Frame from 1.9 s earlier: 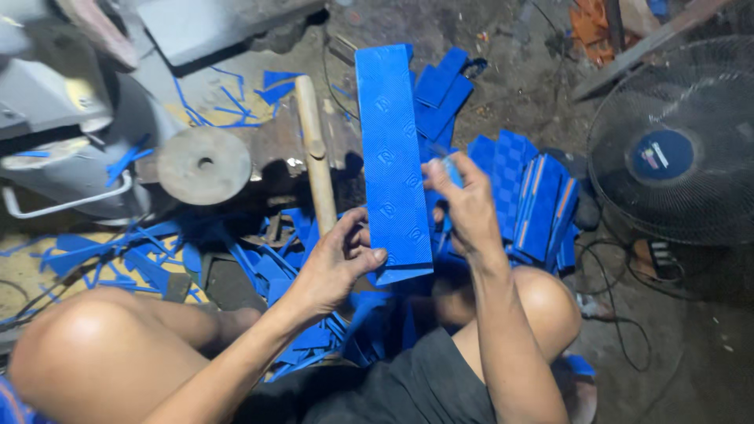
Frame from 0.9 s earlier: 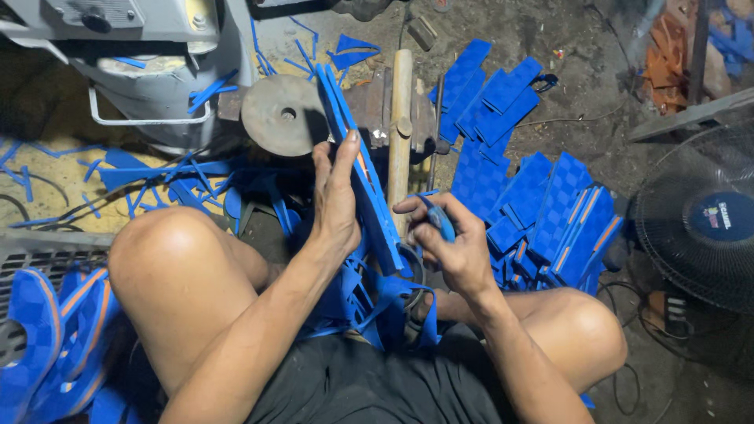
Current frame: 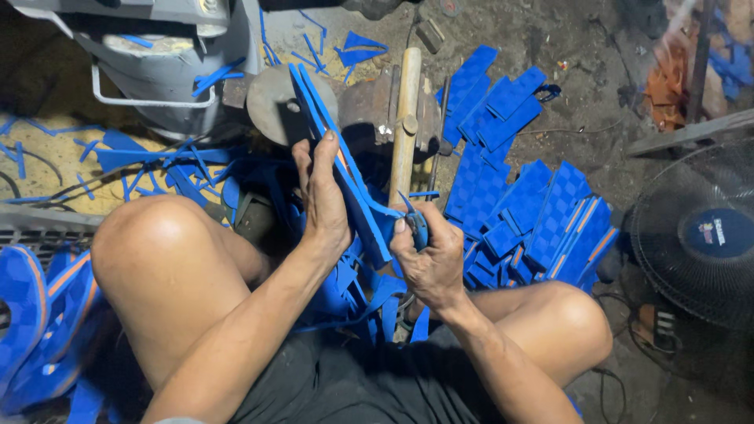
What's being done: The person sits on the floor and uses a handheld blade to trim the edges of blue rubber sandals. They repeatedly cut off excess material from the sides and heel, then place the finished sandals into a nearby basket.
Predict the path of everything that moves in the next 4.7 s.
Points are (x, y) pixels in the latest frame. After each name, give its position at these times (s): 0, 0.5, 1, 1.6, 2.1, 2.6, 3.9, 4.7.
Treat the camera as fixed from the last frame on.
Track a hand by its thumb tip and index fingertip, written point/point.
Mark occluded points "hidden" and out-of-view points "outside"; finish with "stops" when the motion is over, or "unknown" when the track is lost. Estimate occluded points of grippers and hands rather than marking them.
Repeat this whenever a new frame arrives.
blue rubber sandal piece with orange layer: (343, 165) (337, 150) (343, 161) (345, 155) (346, 155) (349, 159) (347, 147) (384, 166)
blue-handled knife: (416, 225) (410, 230) (419, 232) (413, 209) (428, 213) (431, 211) hidden hidden
left hand: (327, 137)/(327, 145) (335, 141)/(318, 132) (315, 126)/(353, 154) (308, 123)/(350, 141) (308, 122)/(351, 138) (314, 127)/(347, 134) (322, 122)/(344, 132) (362, 146)/(382, 152)
right hand: (394, 223)/(392, 215) (391, 221)/(395, 224) (407, 235)/(405, 204) (392, 214)/(384, 189) (396, 203)/(384, 187) (399, 196)/(392, 196) (391, 210)/(397, 209) (405, 197)/(412, 179)

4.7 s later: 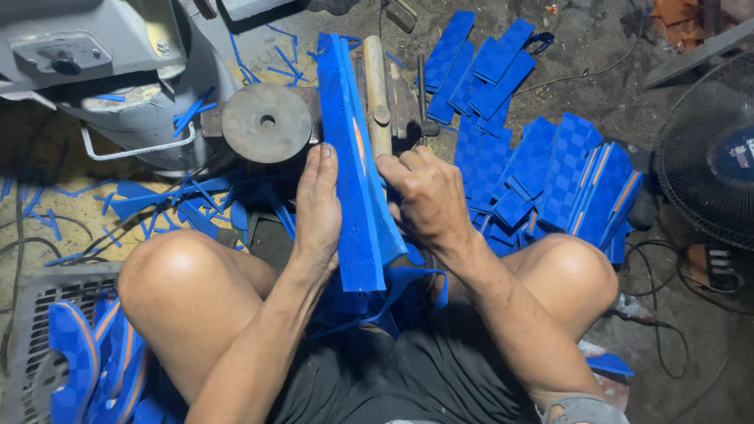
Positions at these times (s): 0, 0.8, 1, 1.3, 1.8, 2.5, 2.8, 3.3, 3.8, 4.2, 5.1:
blue rubber sandal piece with orange layer: (353, 165) (378, 202) (378, 205) (376, 209) (377, 214) (390, 238) (394, 245) (363, 219) (318, 105) (334, 140) (339, 151)
blue-handled knife: hidden hidden hidden hidden hidden hidden hidden (465, 151) (470, 161) (462, 170) (444, 192)
left hand: (326, 150)/(350, 151) (354, 168)/(378, 185) (355, 172)/(377, 186) (358, 174)/(381, 189) (358, 180)/(380, 198) (372, 203)/(385, 216) (379, 212)/(389, 226) (369, 209)/(383, 226) (312, 158)/(335, 126) (291, 122)/(333, 120) (299, 131)/(332, 131)
right hand: (382, 190)/(383, 171) (401, 212)/(402, 196) (405, 204)/(399, 188) (409, 206)/(400, 187) (396, 201)/(396, 180) (420, 183)/(432, 171) (441, 164)/(446, 162) (444, 148)/(425, 133) (447, 152)/(445, 142) (396, 217)/(389, 188) (402, 199)/(392, 184)

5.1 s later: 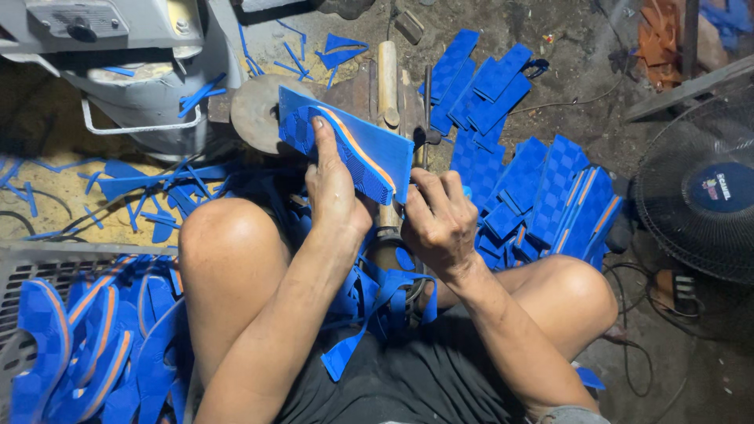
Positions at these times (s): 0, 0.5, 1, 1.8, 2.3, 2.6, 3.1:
blue rubber sandal piece with orange layer: (350, 147) (353, 154) (353, 140) (360, 142) (376, 157) (381, 164) (385, 175)
left hand: (313, 123)/(343, 127) (323, 128)/(341, 131) (322, 122)/(345, 121) (334, 134)/(360, 139) (353, 152)/(377, 156) (358, 156)/(381, 159) (360, 163)/(384, 169)
right hand: (412, 198)/(404, 182) (417, 200)/(400, 189) (407, 221)/(404, 219) (387, 225)/(380, 207) (395, 197)/(402, 189) (400, 188)/(404, 184) (401, 185)/(404, 179)

